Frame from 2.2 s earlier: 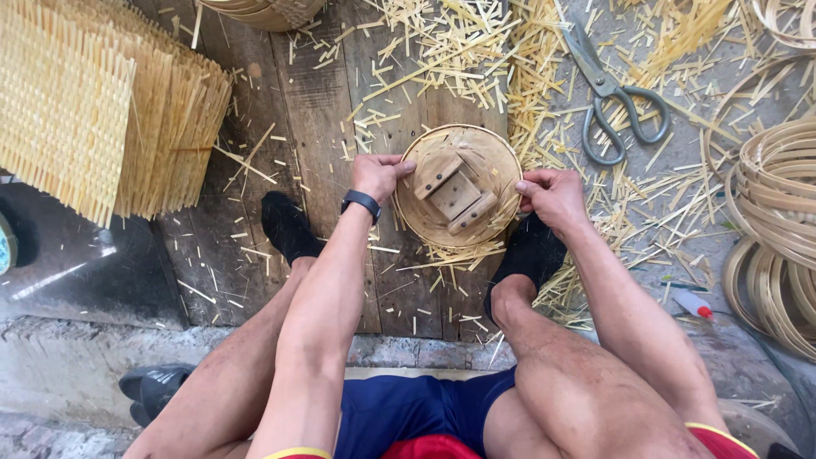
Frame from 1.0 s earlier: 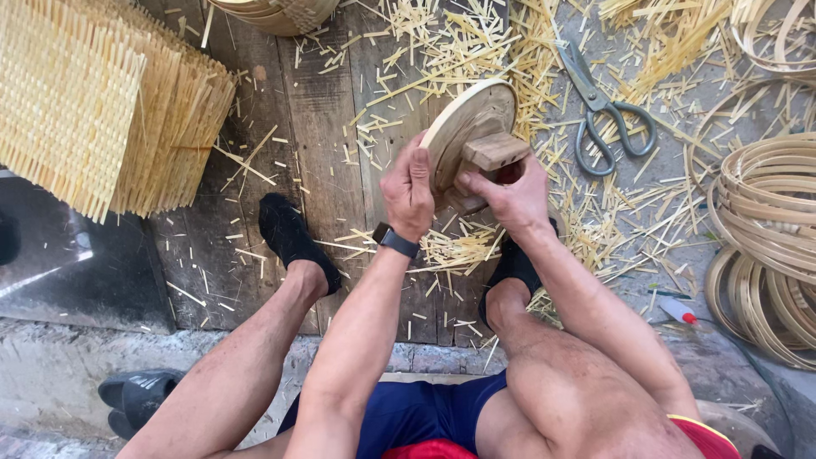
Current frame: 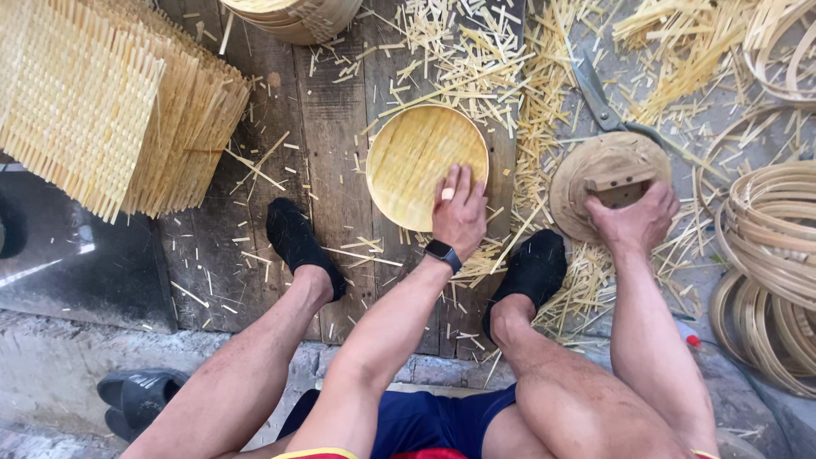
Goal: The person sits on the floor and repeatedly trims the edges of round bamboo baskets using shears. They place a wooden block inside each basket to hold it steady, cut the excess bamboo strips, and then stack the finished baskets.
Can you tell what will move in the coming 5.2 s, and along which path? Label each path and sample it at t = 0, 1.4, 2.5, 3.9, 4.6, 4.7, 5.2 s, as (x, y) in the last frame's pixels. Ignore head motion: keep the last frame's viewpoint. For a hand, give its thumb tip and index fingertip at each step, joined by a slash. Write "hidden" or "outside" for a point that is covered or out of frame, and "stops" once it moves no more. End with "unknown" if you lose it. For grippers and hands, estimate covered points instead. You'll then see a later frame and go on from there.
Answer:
round wooden block with handle: (611, 186) (613, 189) (465, 159) hidden hidden hidden hidden
round woven bamboo basket: (426, 167) outside outside stops
woven bamboo mat (basket body): (74, 108) (74, 108) (54, 91) (453, 151) (455, 157) stops
thin bamboo hoop: hidden hidden hidden hidden outside outside (765, 150)
left hand: (481, 201)/(479, 179) (282, 1)/outside (105, 115)/(110, 108) (392, 167)/(375, 146) (337, 142)/(313, 127) (339, 140)/(317, 125) (416, 121)/(451, 106)
right hand: (592, 202)/(653, 185) (592, 205)/(653, 191) (532, 195)/(523, 196) (605, 159)/(623, 151) (790, 216)/(808, 217) (796, 213)/(806, 211) (632, 236)/(644, 232)

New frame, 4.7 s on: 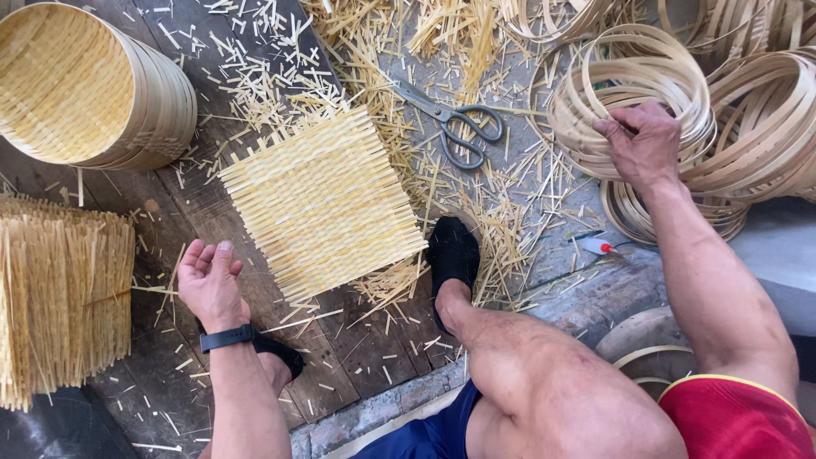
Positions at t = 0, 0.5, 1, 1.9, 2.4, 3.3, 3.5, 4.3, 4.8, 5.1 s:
woven bamboo mat (basket body): (324, 204) (324, 204) (324, 204) (324, 204) (324, 204) (324, 204) (324, 204) (337, 189) (344, 206) (350, 208)
thin bamboo hoop: (644, 89) (484, 111) (334, 231) (328, 214) (338, 214) (349, 209) (347, 214) (343, 205) (343, 206) (349, 208)
left hand: (225, 246)/(201, 243) (242, 208)/(273, 181) (225, 235)/(248, 253) (253, 238)/(252, 235) (285, 235)/(276, 231) (295, 233)/(289, 231) (295, 234)/(290, 232) (296, 157)/(297, 154) (303, 149)/(304, 167) (304, 153)/(305, 171)
right hand: (599, 126)/(606, 121) (456, 211)/(459, 204) (365, 158)/(392, 189) (388, 181)/(385, 170) (388, 186)/(387, 175) (397, 185)/(398, 172) (395, 186)/(399, 175) (325, 252)/(301, 214) (322, 147)/(336, 153) (348, 140)/(373, 165)

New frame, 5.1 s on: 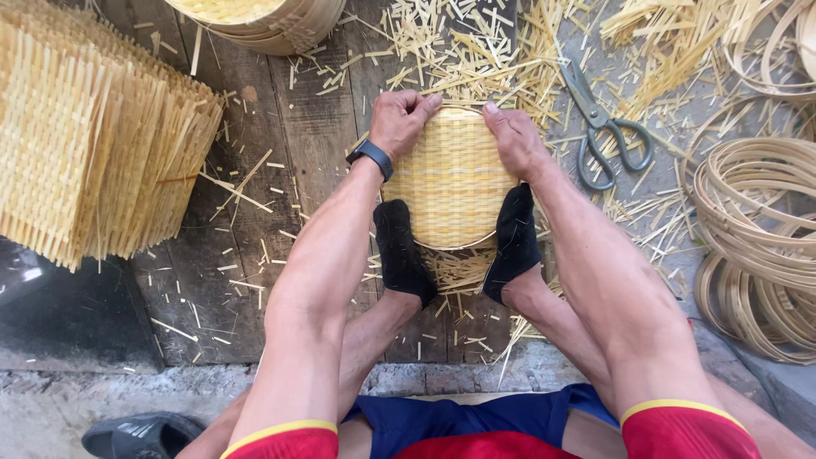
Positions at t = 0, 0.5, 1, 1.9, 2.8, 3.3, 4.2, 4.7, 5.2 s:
round wooden block with handle: hidden hidden hidden (444, 233) (456, 200) (458, 197) (468, 210) stops
woven bamboo mat (basket body): (454, 176) (448, 194) (449, 193) (449, 238) (458, 203) (460, 200) (464, 212) stops
large metal shears: (597, 119) (597, 119) (597, 119) (597, 119) (547, 194) (535, 173) (520, 167) (526, 167) (540, 171)
left hand: (438, 99)/(426, 118) (375, 113)/(379, 109) (392, 143)/(391, 141) (402, 285)/(413, 280) (466, 221)/(473, 167) (492, 205)/(449, 159) (482, 243)/(493, 188) (474, 235)/(454, 168) (481, 227)/(432, 169)
right hand: (490, 106)/(497, 142) (413, 113)/(428, 115) (397, 126)/(409, 123) (579, 198)/(606, 173) (540, 219)/(564, 191) (546, 190)/(570, 170) (552, 180)/(563, 164) (555, 173)/(565, 172) (555, 173)/(571, 167)

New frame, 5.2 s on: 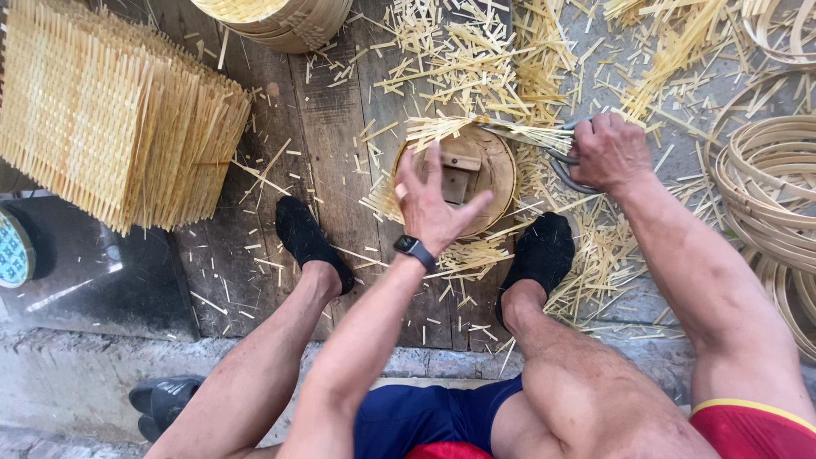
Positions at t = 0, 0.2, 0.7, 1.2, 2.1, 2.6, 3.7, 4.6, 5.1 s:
round wooden block with handle: (459, 179) (460, 176) (457, 176) (453, 179) (449, 181) (451, 179) (467, 194) (463, 182) (461, 173)
woven bamboo mat (basket body): (455, 179) (457, 176) (454, 176) (449, 179) (448, 181) (449, 180) (466, 193) (465, 185) (463, 173)
large metal shears: (548, 140) (528, 131) (528, 135) (535, 141) (534, 140) (537, 140) (613, 92) stops
left hand: (481, 199)/(426, 139) (473, 200)/(442, 140) (453, 211)/(459, 142) (444, 221)/(465, 151) (477, 212)/(465, 153) (475, 211)/(456, 144) (480, 132)/(469, 128) (403, 181)/(411, 181) (431, 209)/(435, 210)
right hand: (567, 144)/(586, 137) (540, 157)/(572, 122) (566, 142)/(575, 124) (565, 146)/(578, 139) (563, 142)/(578, 142) (553, 150)/(579, 137) (512, 171)/(519, 173) (516, 191)/(513, 189) (505, 195)/(506, 201)

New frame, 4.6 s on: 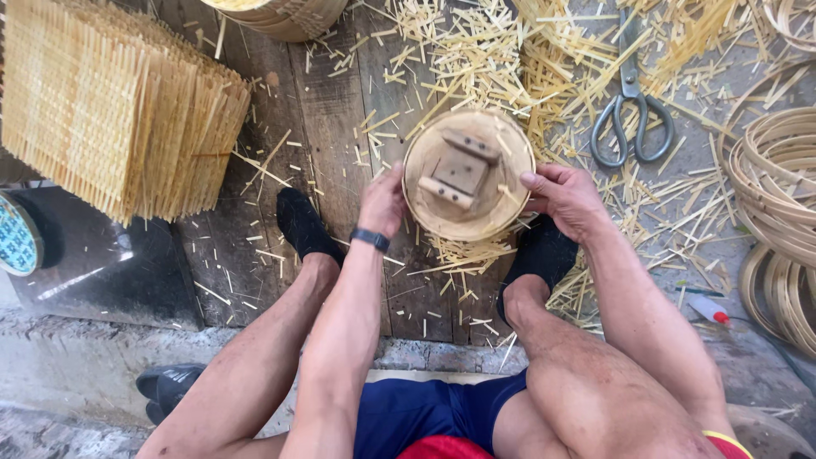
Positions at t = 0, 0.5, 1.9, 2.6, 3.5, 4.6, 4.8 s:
round wooden block with handle: (465, 172) (464, 162) (622, 149) (625, 145) (491, 159) (466, 140) (466, 140)
woven bamboo mat (basket body): (468, 175) (465, 164) (412, 159) outside outside stops
woven bamboo mat: hidden hidden (48, 117) (48, 117) (48, 117) (62, 126) (64, 119)
left hand: (404, 171)/(412, 171) (432, 200)/(438, 200) (476, 189)/(467, 164) outside (423, 146)/(422, 133) (186, 161)/(163, 141) (178, 160)/(138, 132)
right hand: (521, 182)/(518, 179) (509, 185)/(510, 192) (596, 168)/(673, 128) (596, 168)/(681, 119) (551, 145)/(521, 139) (519, 189)/(521, 185) (521, 189)/(521, 184)

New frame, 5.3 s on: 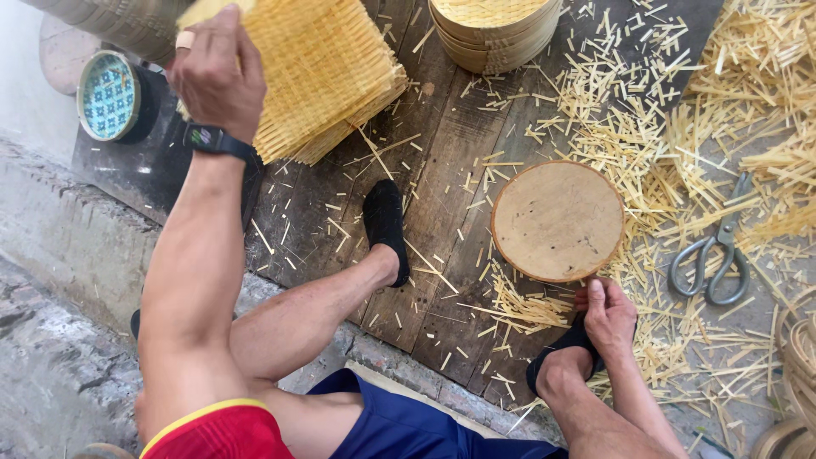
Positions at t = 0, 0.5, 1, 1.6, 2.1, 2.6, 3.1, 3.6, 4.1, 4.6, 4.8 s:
woven bamboo mat: (261, 32) (584, 220) (567, 209) (566, 236) stops
thin bamboo hoop: hidden hidden hidden outside outside (648, 424) (609, 408) (639, 295) (591, 304) (581, 237) (570, 211)
left hand: (246, 23)/(245, 8) (530, 291)/(557, 273) (494, 210)/(489, 195) (501, 185)/(463, 147) (715, 294)/(736, 260) (613, 268)/(625, 319) (576, 214)/(573, 299) (548, 183)/(559, 210) (558, 199)/(530, 231) (503, 160)/(497, 194) (484, 153)/(493, 178)
right hand: (596, 279)/(588, 279) (621, 255)/(622, 248) (603, 246)/(611, 240) outside outside (628, 346)/(652, 342) (594, 307)/(592, 303) outside/(762, 304) (697, 281)/(689, 247) (700, 258)/(707, 218) (667, 251)/(682, 221)

